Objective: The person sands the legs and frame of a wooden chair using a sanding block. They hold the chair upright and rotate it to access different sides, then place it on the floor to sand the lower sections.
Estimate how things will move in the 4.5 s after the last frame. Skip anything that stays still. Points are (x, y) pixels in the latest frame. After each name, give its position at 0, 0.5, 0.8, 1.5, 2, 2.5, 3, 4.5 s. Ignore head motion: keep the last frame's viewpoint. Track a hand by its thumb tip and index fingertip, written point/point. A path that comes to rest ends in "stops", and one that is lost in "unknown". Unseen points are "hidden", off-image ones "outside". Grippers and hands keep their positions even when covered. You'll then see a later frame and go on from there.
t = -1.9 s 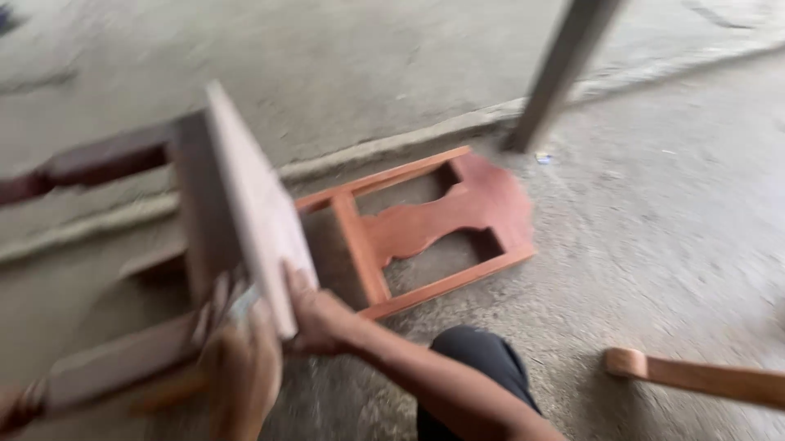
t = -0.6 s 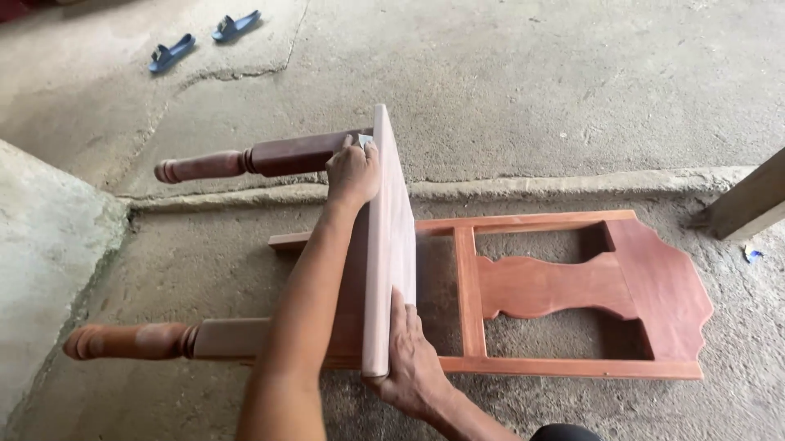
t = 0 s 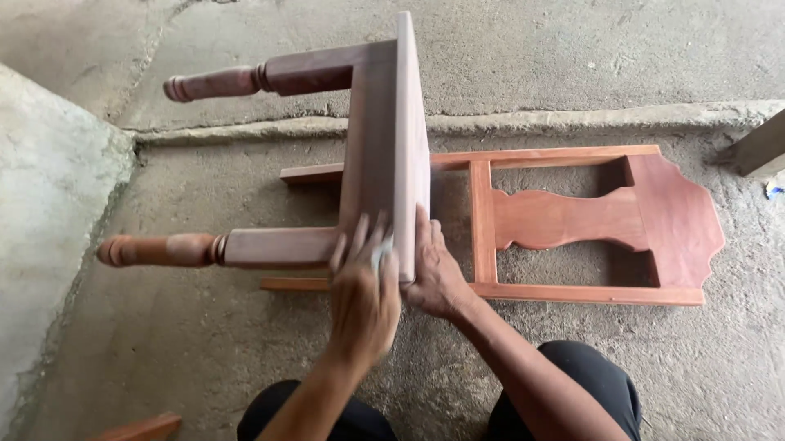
wooden chair with carved back: (392, 184) (390, 178) (391, 172) (384, 154) (403, 193) (388, 190) (382, 187) (405, 165)
sanding block: (381, 251) (383, 237) (388, 218) (397, 183) (398, 106) (348, 243) (333, 237) (341, 151)
left hand: (385, 254)/(399, 247) (385, 248)/(397, 241) (391, 232)/(388, 210) (402, 203)/(401, 208) (399, 119)/(397, 97) (347, 247)/(352, 221) (367, 245)/(360, 223) (367, 161)/(364, 146)
right hand: (395, 270)/(429, 200) (391, 264)/(402, 216) (394, 262)/(406, 215) (391, 266)/(411, 206) (386, 279)/(423, 202) (385, 278)/(425, 203) (379, 284)/(399, 207) (393, 54)/(413, 49)

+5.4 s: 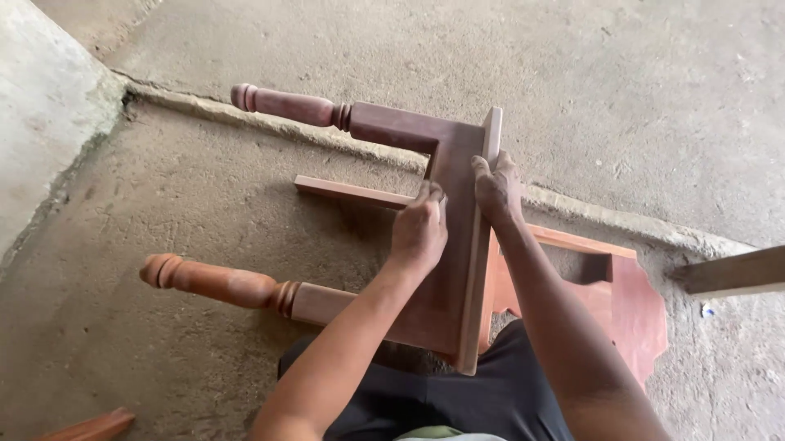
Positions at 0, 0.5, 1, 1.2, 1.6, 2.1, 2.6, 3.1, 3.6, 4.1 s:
sanding block: (435, 194) (438, 173) (439, 154) (432, 182) (429, 174) (433, 260) (405, 325) (421, 338) (436, 287) (441, 284)
left hand: (443, 190)/(440, 181) (437, 184)/(440, 168) (446, 167)/(451, 148) (438, 196)/(445, 173) (441, 183)/(452, 163) (434, 259)/(445, 247) (423, 339)/(428, 309) (443, 367)/(455, 335) (446, 316)/(464, 287) (455, 313)/(465, 278)
right hand: (478, 157)/(489, 156) (474, 164)/(493, 154) (475, 161)/(493, 150) (477, 162)/(495, 151) (477, 160)/(495, 150) (478, 156)/(489, 156) (480, 162)/(496, 160) (483, 164)/(496, 159) (481, 163)/(493, 159) (490, 127)/(496, 138)

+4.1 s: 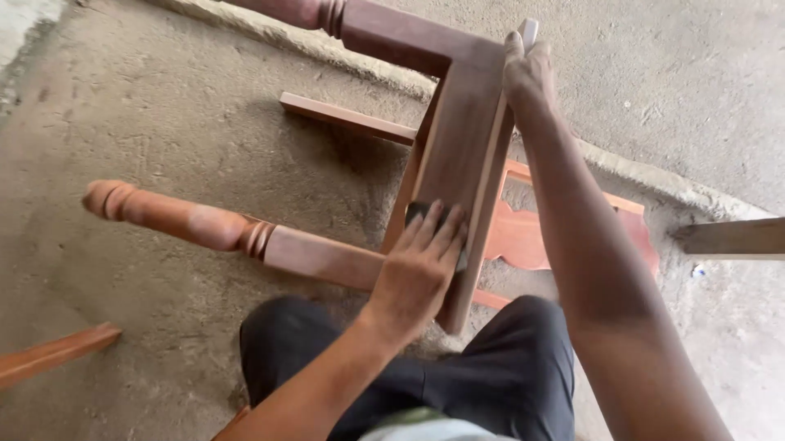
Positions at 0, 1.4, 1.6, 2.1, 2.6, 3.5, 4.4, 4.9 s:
wooden chair with carved back: (460, 172) (452, 164) (445, 173) (440, 161) (419, 195) (437, 181) (431, 180) (446, 207)
sanding block: (434, 227) (463, 154) (480, 92) (463, 90) (452, 88) (442, 71) (433, 56) (323, 210)
left hand: (446, 259)/(462, 223) (486, 160)/(482, 122) (509, 103)/(500, 74) (492, 103)/(491, 65) (451, 90)/(460, 106) (437, 50)/(461, 84) (433, 41)/(451, 69) (356, 246)/(369, 223)
right hand: (516, 35)/(521, 52) (533, 18)/(529, 30) (535, 23)/(537, 41) outside/(508, 34) (508, 0)/(508, 27) (508, 21)/(511, 33) (509, 32)/(512, 41) (513, 60)/(524, 51)

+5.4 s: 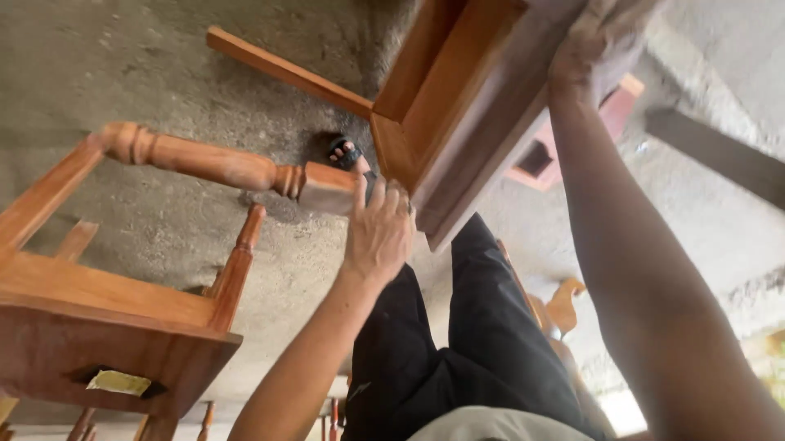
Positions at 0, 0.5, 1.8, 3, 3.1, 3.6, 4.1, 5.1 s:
wooden chair with carved back: (472, 110) (475, 124) (469, 115) (422, 149) (413, 143) (403, 112) (415, 97) (435, 99)
sanding block: (378, 190) (381, 193) (382, 187) (421, 196) (409, 196) (318, 189) (284, 164) (338, 194)
left hand: (418, 208)/(405, 187) (414, 205)/(400, 185) (419, 199)/(401, 183) (395, 238)/(385, 225) (285, 222)/(266, 216) (192, 142)/(231, 149) (197, 146)/(228, 143) (200, 149)/(229, 144)
right hand: (612, 7)/outside (595, 18)/(599, 22) (604, 32)/(607, 31) (439, 218)/(429, 214) (413, 205)/(404, 183) (323, 193)/(315, 178) (293, 166)/(282, 148) (344, 205)/(329, 180)

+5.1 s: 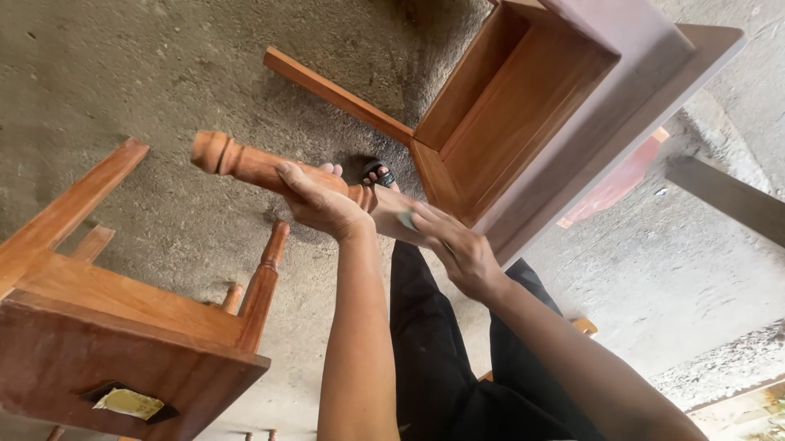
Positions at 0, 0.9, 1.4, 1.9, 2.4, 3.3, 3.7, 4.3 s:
wooden chair with carved back: (527, 135) (539, 142) (542, 140) (536, 136) (496, 164) (487, 166) (495, 153) (488, 151)
sanding block: (413, 220) (389, 204) (368, 184) (421, 211) (461, 220) (450, 224) (447, 227) (498, 177)
right hand: (419, 232)/(406, 206) (404, 217)/(396, 194) (383, 193)/(374, 184) (434, 219)/(424, 203) (448, 230)/(444, 217) (448, 228)/(447, 221) (451, 236)/(445, 224) (502, 179)/(489, 184)

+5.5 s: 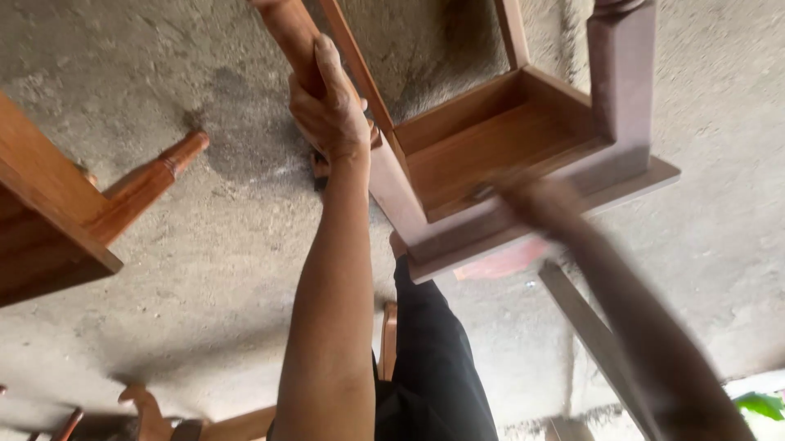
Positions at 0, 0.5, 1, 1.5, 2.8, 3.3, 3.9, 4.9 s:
wooden chair with carved back: (503, 165) (497, 171) (494, 175) (508, 162) (509, 178) (512, 182) (503, 189) (507, 172)
sanding block: (491, 190) (502, 188) (534, 178) (571, 137) (542, 197) (533, 196) (524, 187) (474, 206)
left hand: (317, 30)/(330, 45) (318, 51)/(320, 64) (316, 49)/(323, 67) (324, 55)/(328, 69) (321, 60)/(339, 82) (324, 60)/(335, 80) (327, 61)/(328, 66) (322, 47)/(325, 68)
right hand: (504, 197)/(492, 183) (504, 192)/(489, 189) (526, 177)/(518, 176) (558, 153)/(558, 151) (537, 226)/(510, 220) (522, 212)/(507, 206) (501, 216)/(499, 192) (509, 211)/(500, 186)

